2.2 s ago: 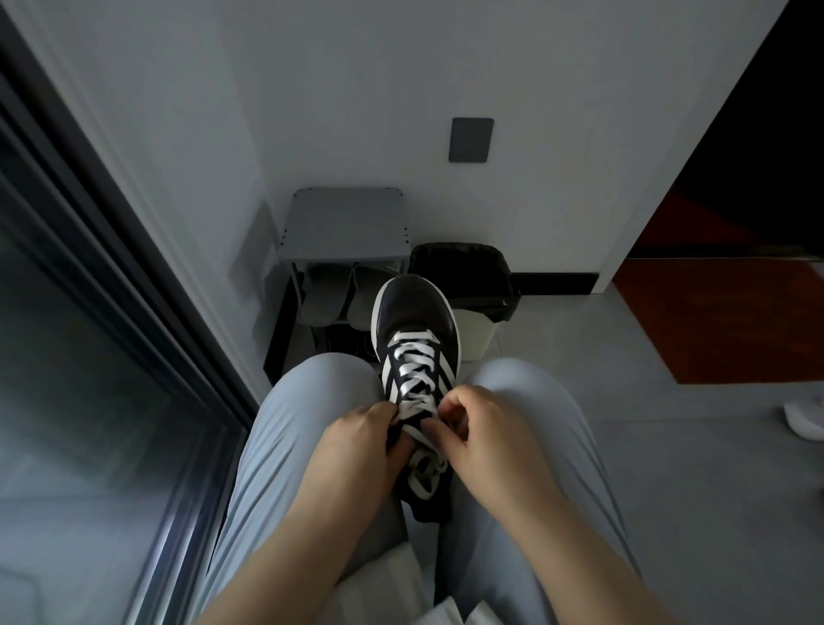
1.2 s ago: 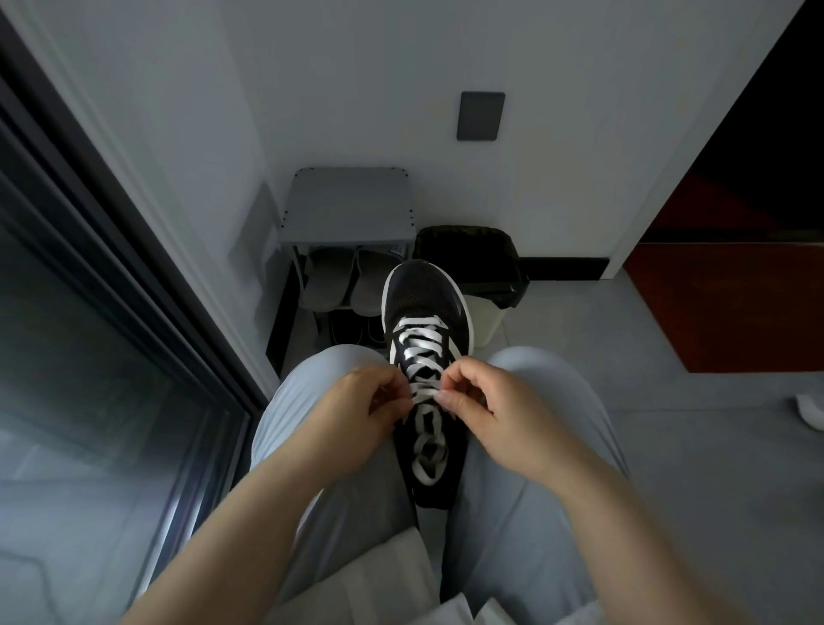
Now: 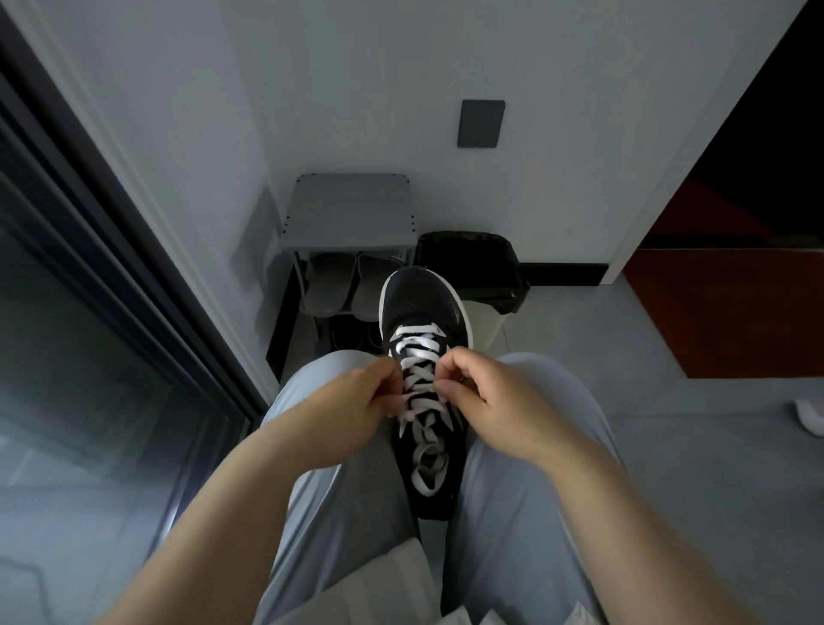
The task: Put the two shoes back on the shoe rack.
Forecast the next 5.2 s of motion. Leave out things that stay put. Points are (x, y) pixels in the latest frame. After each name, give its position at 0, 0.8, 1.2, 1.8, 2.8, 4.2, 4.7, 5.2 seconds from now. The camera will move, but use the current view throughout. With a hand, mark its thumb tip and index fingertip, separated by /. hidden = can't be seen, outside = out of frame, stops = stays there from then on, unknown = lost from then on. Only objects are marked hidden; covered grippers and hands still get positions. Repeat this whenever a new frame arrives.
left hand: (399, 392)/(395, 400) (410, 361)/(402, 368) (408, 352)/(404, 352) (400, 335)/(396, 337) (410, 341)/(407, 338) (402, 351)/(394, 346) (419, 364)/(400, 355) (405, 357)/(402, 359)
right hand: (429, 383)/(434, 390) (424, 359)/(430, 365) (428, 352)/(430, 352) (419, 337)/(421, 338) (431, 318)/(437, 319) (421, 345)/(431, 343) (414, 364)/(427, 360) (429, 363)/(436, 367)

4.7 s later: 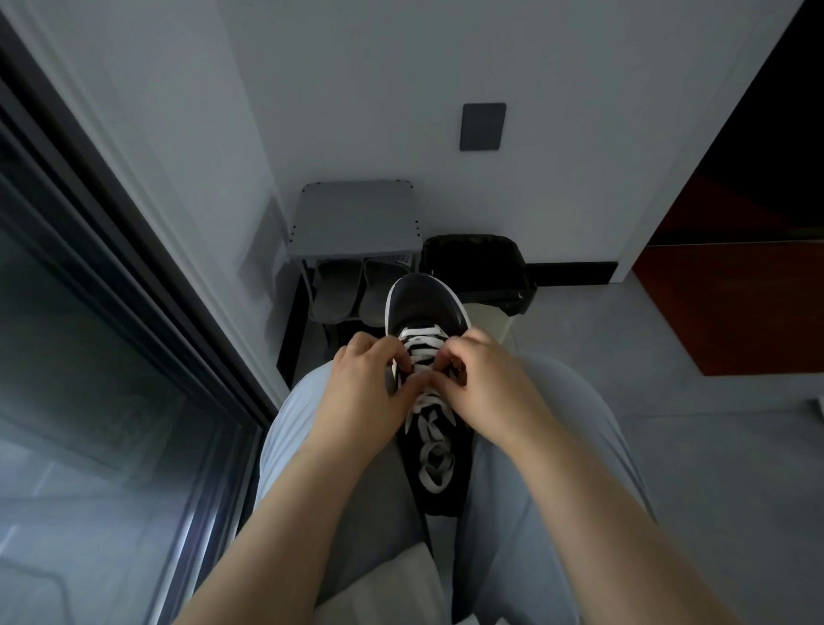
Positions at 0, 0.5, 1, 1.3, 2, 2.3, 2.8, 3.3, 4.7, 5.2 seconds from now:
left hand: (426, 368)/(406, 359) (411, 362)/(408, 364) (431, 385)/(417, 371) (412, 384)/(407, 384) (435, 401)/(418, 388) (392, 396)/(395, 394) (401, 398)/(399, 380) (412, 438)/(420, 411) (434, 439)/(398, 356) (413, 416)/(397, 347)
right hand: (420, 368)/(433, 364) (436, 367)/(443, 370) (427, 379)/(433, 380) (440, 378)/(445, 381) (424, 401)/(437, 392) (445, 402)/(459, 405) (440, 409)/(460, 394) (456, 432)/(456, 423) (460, 456)/(454, 439) (444, 419)/(450, 437)

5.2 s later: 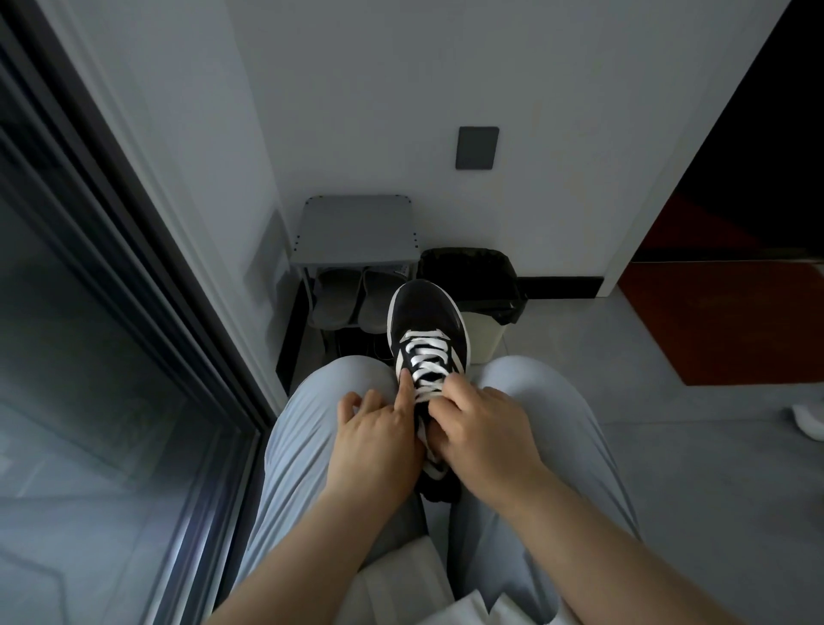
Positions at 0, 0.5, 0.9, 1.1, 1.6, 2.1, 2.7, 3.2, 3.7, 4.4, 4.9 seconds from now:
black sneaker with white stripes and laces: (429, 381) (432, 384) (428, 383) (428, 383) (441, 364) (454, 412) (447, 416) (446, 417) (494, 356) (374, 202) (373, 200)
black sneaker with white stripes and laces: hidden hidden hidden hidden (394, 451) (394, 451) (394, 451) (398, 447) (427, 378) (334, 243) (336, 240)
left hand: (413, 408)/(400, 344) (415, 416)/(404, 361) (417, 423)/(405, 402) (433, 412)/(401, 417) (422, 339)/(410, 363) (448, 421)/(448, 429) (392, 454)/(381, 449) (392, 431)/(396, 438) (401, 368)/(404, 379) (317, 219)/(317, 231) (342, 224)/(328, 204)
right hand: (443, 409)/(448, 426) (439, 447)/(450, 410) (446, 437)/(462, 389) (446, 433)/(463, 389) (439, 373)/(460, 351) (470, 442)/(472, 437) (452, 446)/(465, 454) (455, 459)/(449, 452) (503, 401)/(497, 391) (383, 222)/(381, 227) (364, 228)/(385, 212)

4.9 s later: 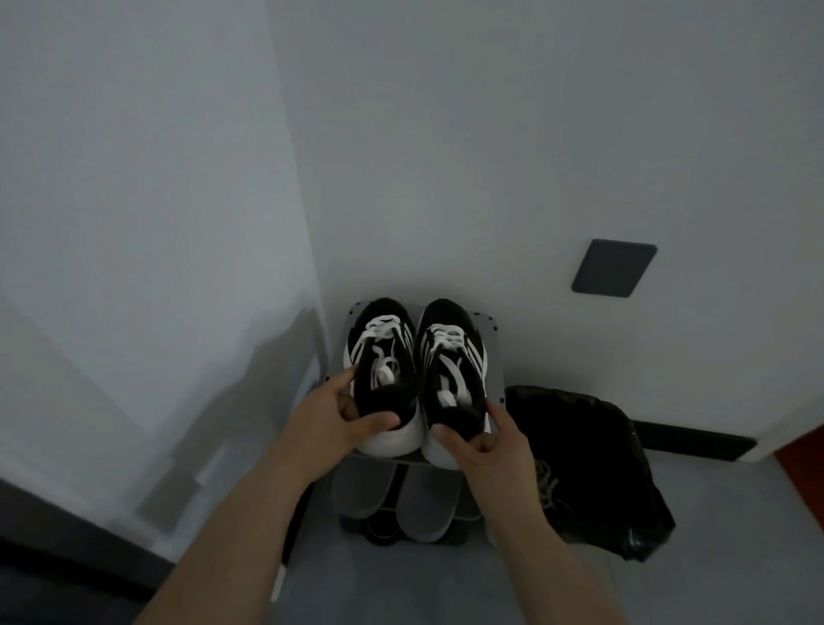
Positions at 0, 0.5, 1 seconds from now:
black sneaker with white stripes and laces: (453, 376) (446, 359) (449, 366)
black sneaker with white stripes and laces: (384, 371) (384, 355) (385, 351)
left hand: (396, 411)/(379, 364) (392, 396)/(359, 342) (388, 414)/(362, 367)
right hand: (433, 426)/(469, 393) (425, 399)/(458, 376) (448, 453)/(454, 406)

